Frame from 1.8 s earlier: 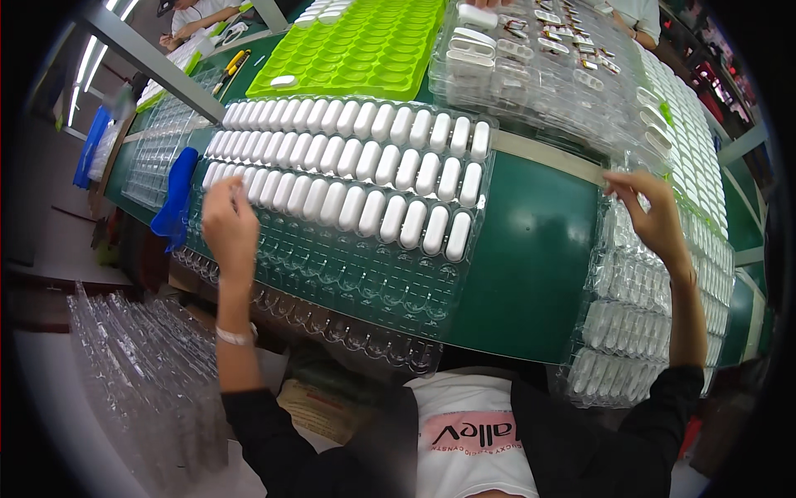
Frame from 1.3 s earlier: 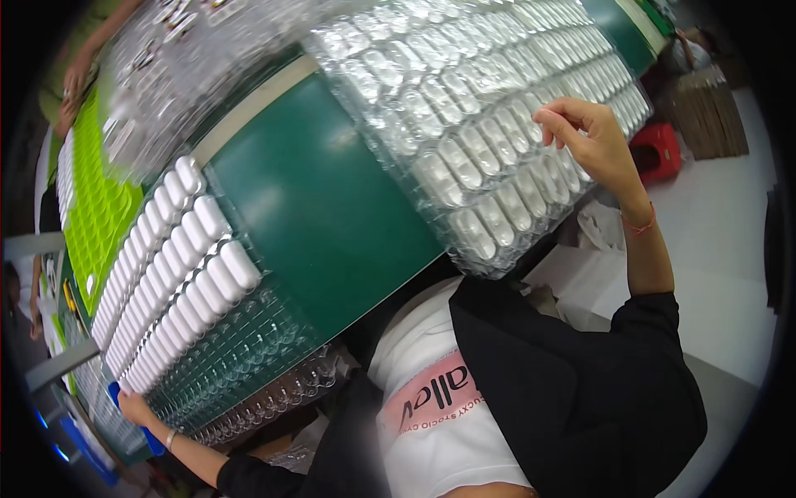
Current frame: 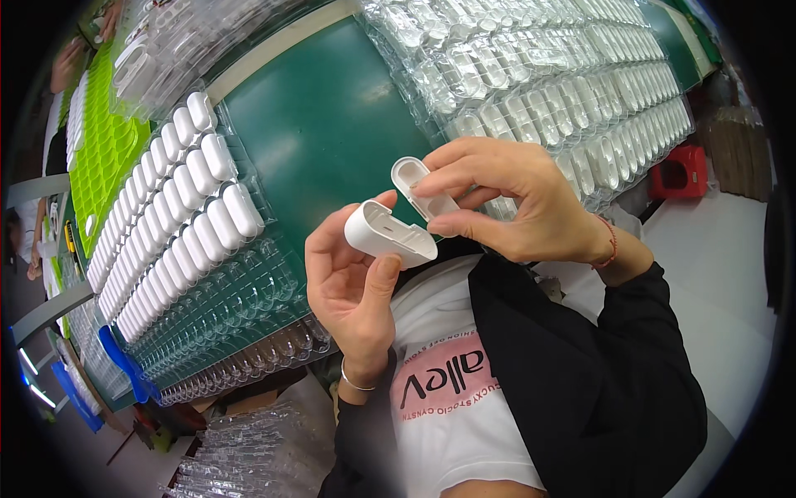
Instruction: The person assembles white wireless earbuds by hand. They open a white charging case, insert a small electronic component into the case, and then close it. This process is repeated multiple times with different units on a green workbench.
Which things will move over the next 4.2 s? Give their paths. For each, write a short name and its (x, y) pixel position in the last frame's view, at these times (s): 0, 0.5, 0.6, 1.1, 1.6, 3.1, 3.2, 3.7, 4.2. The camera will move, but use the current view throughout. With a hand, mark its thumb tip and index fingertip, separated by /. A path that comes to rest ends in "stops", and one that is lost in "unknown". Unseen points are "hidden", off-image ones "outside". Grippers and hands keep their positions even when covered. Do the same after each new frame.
white charging case body: (388, 235) (394, 233) (395, 233) (397, 233) (386, 237) (403, 232) (393, 227) (358, 208) outside
white charging case lid: (423, 189) (421, 188) (421, 189) (422, 190) (422, 186) (406, 192) (396, 186) (366, 168) outside
left hand: (392, 250)/(347, 203) (399, 253)/(354, 205) (400, 252)/(355, 204) (402, 251)/(361, 205) (391, 254)/(354, 206) (412, 247)/(377, 207) (400, 241)/(365, 201) (383, 223)/(333, 187) (392, 230)/(377, 206)
right hand: (441, 222)/(419, 191) (439, 222)/(416, 194) (438, 221)/(416, 196) (440, 219)/(418, 197) (442, 205)/(421, 190) (427, 217)/(412, 198) (423, 216)/(406, 196) (404, 226)/(380, 204) outside

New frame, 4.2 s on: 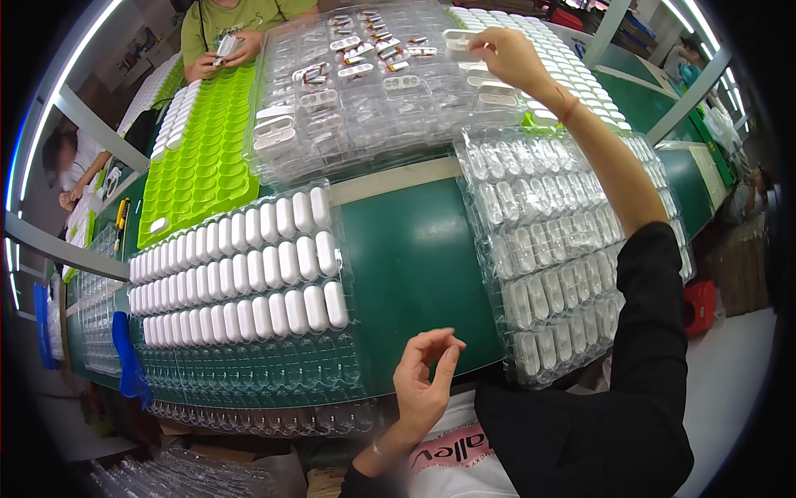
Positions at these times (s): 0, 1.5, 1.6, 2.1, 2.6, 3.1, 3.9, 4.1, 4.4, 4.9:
white charging case body: (336, 304) (336, 304) (336, 304) (336, 304) (325, 299) (370, 344) (474, 352) (462, 349) (473, 348) (478, 342)
white charging case lid: hidden hidden hidden (608, 316) (570, 295) (511, 302) (495, 321) (493, 322) (492, 326) (490, 318)
left hand: (451, 352)/(446, 333) (315, 303)/(302, 271) (311, 304)/(298, 271) (308, 298)/(303, 267) (322, 310)/(315, 277) (374, 350)/(351, 319) (476, 365)/(456, 328) (463, 358)/(444, 322) (474, 358)/(455, 323) (483, 356)/(462, 325)
right hand: (480, 52)/(471, 49) (568, 274)/(566, 266) (585, 275)/(584, 269) (605, 316)/(612, 316) (573, 301)/(576, 294) (520, 325)/(504, 290) (503, 342)/(488, 316) (502, 341)/(485, 312) (500, 337)/(488, 319) (498, 335)/(497, 326)

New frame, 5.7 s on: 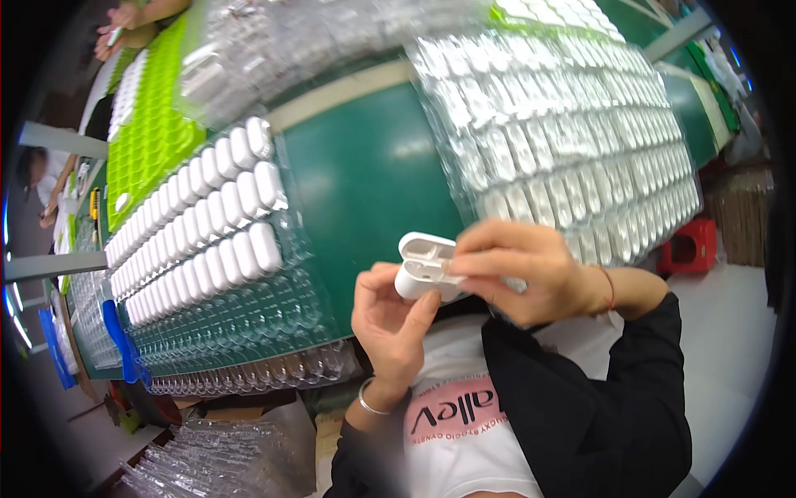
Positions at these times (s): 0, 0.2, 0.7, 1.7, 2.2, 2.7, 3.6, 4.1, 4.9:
white charging case body: (427, 280) (408, 265) (219, 17) (205, 44) stops
white charging case lid: (428, 248) (406, 234) (209, 4) (196, 36) stops
white charging case body: (265, 247) (265, 247) (265, 247) (265, 247) (265, 247) (265, 247) (252, 269) (451, 297) (423, 283)
white charging case lid: hidden hidden hidden hidden hidden hidden hidden (632, 233) (474, 243)
left hand: (435, 293)/(406, 271) (417, 284)/(387, 260) (411, 311)/(405, 295) (353, 318)/(344, 308) (313, 320)/(303, 310) (317, 322)/(305, 312) (266, 286)/(237, 260) (452, 310)/(438, 284) (427, 301)/(403, 255)
right hand: (467, 281)/(453, 266) (446, 276)/(433, 260) (247, 13)/(239, 13) (218, 46)/(224, 33) (221, 44)/(223, 35) (226, 41)/(219, 35) (475, 52)/(460, 40) (632, 217)/(636, 218) (482, 272)/(472, 238)

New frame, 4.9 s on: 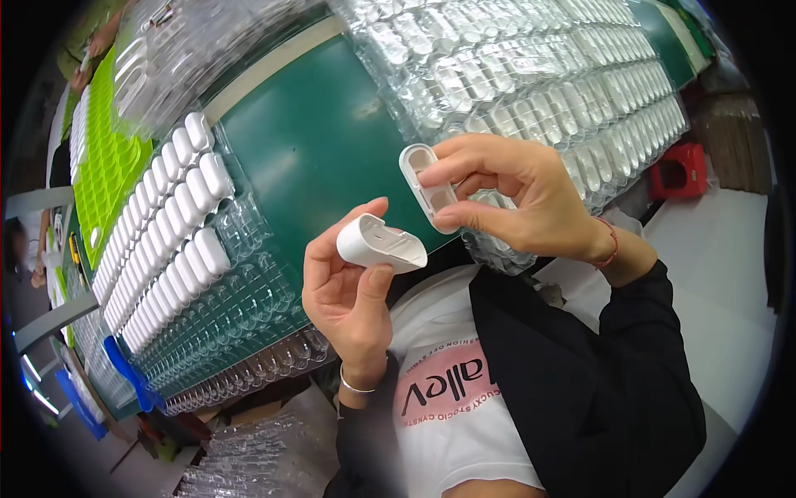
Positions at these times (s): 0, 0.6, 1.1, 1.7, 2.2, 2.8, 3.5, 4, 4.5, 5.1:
white charging case body: (379, 244) (390, 254) (399, 258) (381, 253) (399, 238) (405, 255) (377, 234) (350, 212) (351, 243) (358, 240)
white charging case lid: (430, 187) (413, 201) (416, 208) (414, 212) (417, 205) (411, 214) (382, 196) (348, 178) (353, 209) (362, 208)
left hand: (387, 263)/(355, 217) (407, 276)/(364, 233) (415, 281)/(376, 237) (371, 272)/(355, 228) (398, 257)/(369, 213) (415, 281)/(378, 231) (382, 246)/(345, 201) (390, 223)/(311, 193) (395, 239)/(305, 229) (403, 241)/(313, 227)
right hand: (446, 219)/(426, 182) (433, 241)/(409, 202) (430, 237)/(413, 208) (428, 224)/(411, 210) (437, 219)/(419, 212) (437, 225)/(429, 227) (402, 222)/(388, 213) (379, 224)/(390, 215) outside outside

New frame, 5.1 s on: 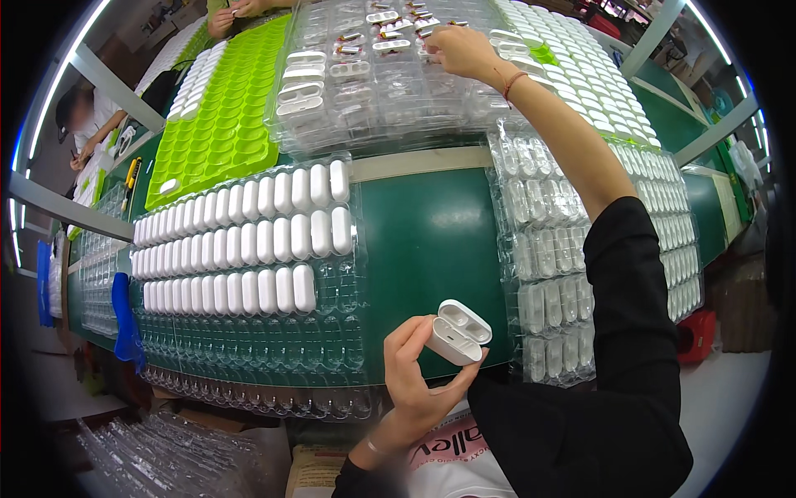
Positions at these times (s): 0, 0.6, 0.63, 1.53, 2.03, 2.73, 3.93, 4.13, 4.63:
white charging case body: (454, 342) (447, 350) (451, 349) (423, 347) (430, 351) (432, 354) (424, 339) stops
white charging case lid: (465, 321) (460, 328) (464, 327) (431, 321) (428, 325) (429, 318) (420, 305) stops
white insert with circuit board and battery: (430, 46) (449, 221) (458, 236) (473, 341) (466, 357) (454, 368) (442, 359) stops
left hand: (476, 353)/(433, 322) (476, 358)/(431, 327) (476, 360)/(430, 329) (446, 348)/(395, 328) (451, 351)/(409, 332) (447, 348)/(415, 337) (441, 335)/(404, 325) stops
right hand: (437, 54)/(431, 49) (462, 193)/(447, 180) (461, 217)/(446, 202) (478, 307)/(451, 299) (467, 334)/(448, 324) (459, 347)/(447, 338) (447, 335)/(440, 332) (448, 331)/(440, 329) (448, 331)/(442, 325)

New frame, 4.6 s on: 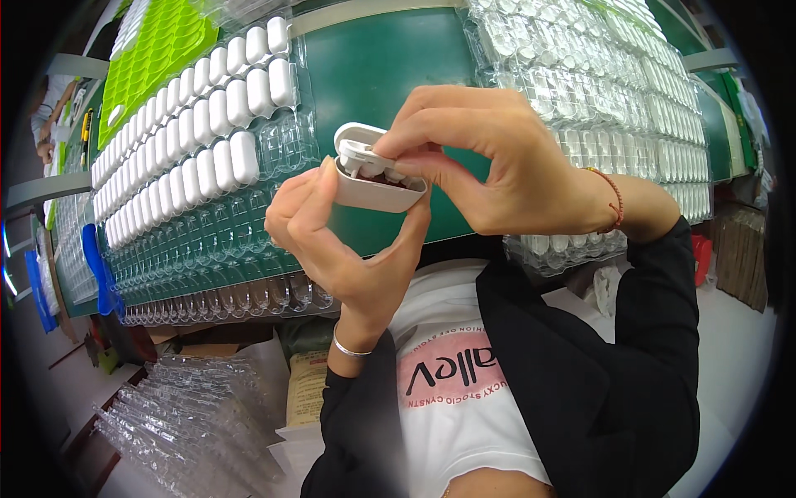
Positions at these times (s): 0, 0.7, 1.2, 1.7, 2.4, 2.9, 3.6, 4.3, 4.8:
white charging case body: (378, 189) (380, 184) (376, 191) (383, 185) (407, 174) (407, 173) (390, 167) (382, 127) (392, 137)
white charging case lid: (366, 137) (370, 135) (364, 139) (371, 133) (415, 142) (412, 141) (393, 136) (382, 99) (394, 111)
white insert with circuit board and battery: (376, 163) (375, 161) (376, 165) (378, 160) (494, 75) (489, 80) (425, 138) (432, 147) (436, 177)
left hand: (408, 189)/(332, 160) (408, 185)/(339, 152) (408, 189)/(331, 159) (412, 183)/(339, 152) (444, 183)/(367, 143) (442, 181)/(369, 142) (426, 175)/(356, 140) (414, 133)/(379, 98) (438, 145)/(360, 110)
right hand: (407, 165)/(398, 158) (410, 165)/(399, 162) (413, 164)/(402, 160) (417, 161)/(408, 154) (534, 76)/(460, 74) (529, 77)/(459, 76) (454, 121)/(428, 111) (435, 136)/(424, 119) (429, 205)/(409, 174)

